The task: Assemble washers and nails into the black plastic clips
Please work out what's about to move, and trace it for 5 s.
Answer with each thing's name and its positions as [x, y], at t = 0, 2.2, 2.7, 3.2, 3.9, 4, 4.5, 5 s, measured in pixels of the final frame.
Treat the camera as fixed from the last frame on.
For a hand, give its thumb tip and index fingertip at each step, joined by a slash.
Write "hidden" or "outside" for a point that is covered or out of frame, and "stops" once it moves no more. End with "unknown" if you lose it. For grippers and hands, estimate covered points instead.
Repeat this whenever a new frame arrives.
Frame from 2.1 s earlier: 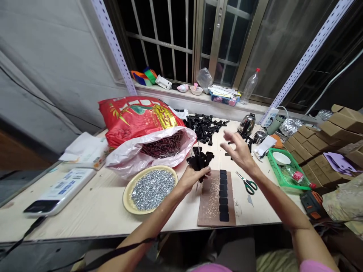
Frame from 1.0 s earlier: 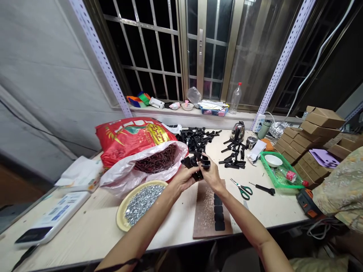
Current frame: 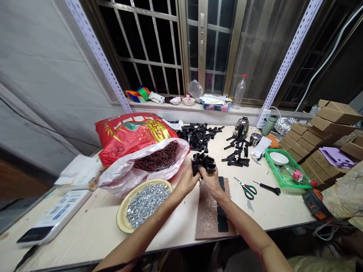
bunch of black plastic clips: [203, 164] [193, 164] stops
black plastic clip with nail: hidden hidden hidden hidden [182, 190] [181, 189] [186, 188] [190, 188]
left hand: [203, 169]/[200, 161] [191, 169]/[188, 171] [192, 167]/[192, 171] [157, 196]/[159, 200] [153, 189]/[151, 190] [152, 190]/[150, 190] [156, 189]/[154, 189] [163, 188]/[161, 190]
right hand: [198, 162]/[200, 159] [189, 166]/[200, 158] [185, 186]/[174, 190] [185, 181]/[180, 178] [164, 194]/[154, 190] [164, 193]/[154, 190] [166, 192]/[163, 190] [168, 189]/[171, 192]

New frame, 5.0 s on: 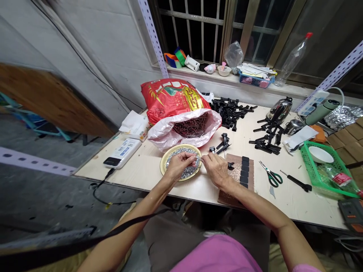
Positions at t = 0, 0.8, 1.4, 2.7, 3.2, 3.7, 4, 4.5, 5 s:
black plastic clip with nail: [220, 162] [221, 165] [222, 167] [263, 175] [256, 195] [262, 183] [265, 177] [265, 194] hidden
left hand: [199, 156]/[195, 157] [201, 158]/[197, 160] [206, 159]/[201, 161] [239, 165]/[238, 166] [230, 177]/[232, 165] [228, 177]/[231, 166] [229, 177]/[231, 166] [220, 167]/[224, 165] [214, 163]/[214, 167]
right hand: [201, 159]/[202, 161] [202, 161]/[204, 163] [205, 163]/[206, 163] [250, 170]/[247, 170] [244, 182]/[241, 186] unknown

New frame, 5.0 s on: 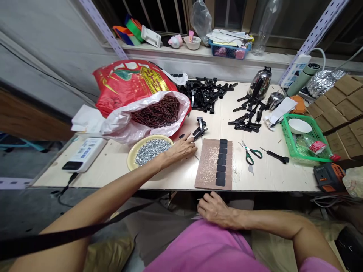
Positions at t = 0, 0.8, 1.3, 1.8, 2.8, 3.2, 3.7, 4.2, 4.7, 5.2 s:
black plastic clip with nail: [186, 142] [192, 145] [206, 159] [180, 152] [188, 148] [194, 149] [202, 151] [207, 152] stops
left hand: [191, 148]/[192, 153] [173, 143]/[178, 143] [155, 151]/[155, 154] [152, 145]/[151, 146] [155, 142]/[154, 143] [166, 141]/[164, 143] [177, 143]/[173, 144] [183, 145]/[182, 146] [184, 143]/[183, 145] [185, 144]/[184, 145]
right hand: [200, 205]/[201, 207] [195, 129]/[194, 133] [187, 145]/[183, 145] [163, 151]/[150, 147] [167, 147]/[165, 147] [176, 145]/[176, 148] [184, 145]/[185, 148] [185, 148]/[189, 149] [188, 147]/[191, 150] [188, 148]/[190, 147]

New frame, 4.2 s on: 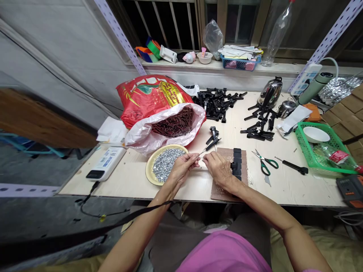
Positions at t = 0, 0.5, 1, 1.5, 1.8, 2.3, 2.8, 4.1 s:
black plastic clip with nail: [222, 162] [223, 164] [224, 164] [232, 164] [256, 160] [256, 190] [255, 183] [235, 232]
left hand: [201, 156]/[198, 156] [203, 155]/[200, 156] [204, 155]/[201, 156] [210, 152]/[211, 155] [217, 165]/[218, 159] [222, 179]/[224, 163] [221, 179]/[225, 163] [198, 154]/[201, 155]
right hand: [201, 159]/[205, 159] [204, 158]/[206, 160] [204, 159]/[205, 157] [215, 159]/[214, 160] [238, 156]/[237, 158] [241, 187]/[240, 194] [238, 178]/[238, 184] [220, 207]/[222, 216]

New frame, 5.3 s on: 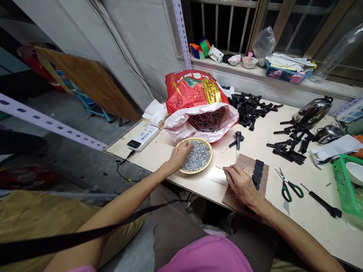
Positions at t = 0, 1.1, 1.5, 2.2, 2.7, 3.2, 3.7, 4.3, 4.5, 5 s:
black plastic clip with nail: [244, 177] [221, 161] [220, 162] [220, 164] [226, 162] [230, 166] [244, 174] [275, 173] [266, 207] [269, 202]
left hand: [190, 149]/[192, 149] [195, 149]/[194, 151] [194, 150]/[195, 151] [198, 150]/[196, 150] [203, 153]/[200, 153] [212, 156]/[207, 157] [229, 163]/[226, 161] [237, 191]/[245, 175] [236, 189]/[243, 174] [235, 189]/[242, 173]
right hand: [226, 172]/[220, 171] [205, 156]/[197, 150] [203, 157]/[196, 150] [202, 156]/[200, 155] [206, 156]/[207, 157] [212, 159]/[213, 159] [230, 166]/[228, 165] [265, 170]/[263, 173] [256, 206]/[254, 212] [257, 199]/[254, 202]

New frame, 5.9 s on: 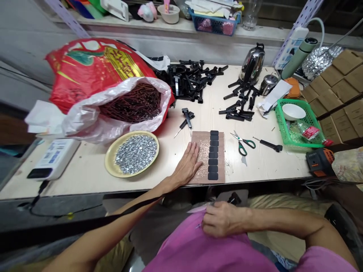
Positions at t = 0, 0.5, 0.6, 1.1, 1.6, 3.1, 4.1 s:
black plastic clip with nail: [184, 124] [184, 124] [184, 124] [183, 114] [178, 131] [172, 141] [174, 144]
left hand: [199, 162]/[200, 145] [188, 152]/[194, 143] [165, 144]/[171, 137] [136, 143]/[141, 142] [135, 140]/[138, 143] [126, 145]/[132, 144] [133, 145]/[135, 144]
right hand: [203, 221]/[209, 223] [186, 161]/[180, 160] [187, 134]/[181, 135] [173, 119]/[172, 123] [161, 118]/[159, 118] [144, 144]/[145, 145] [146, 144]/[150, 148]

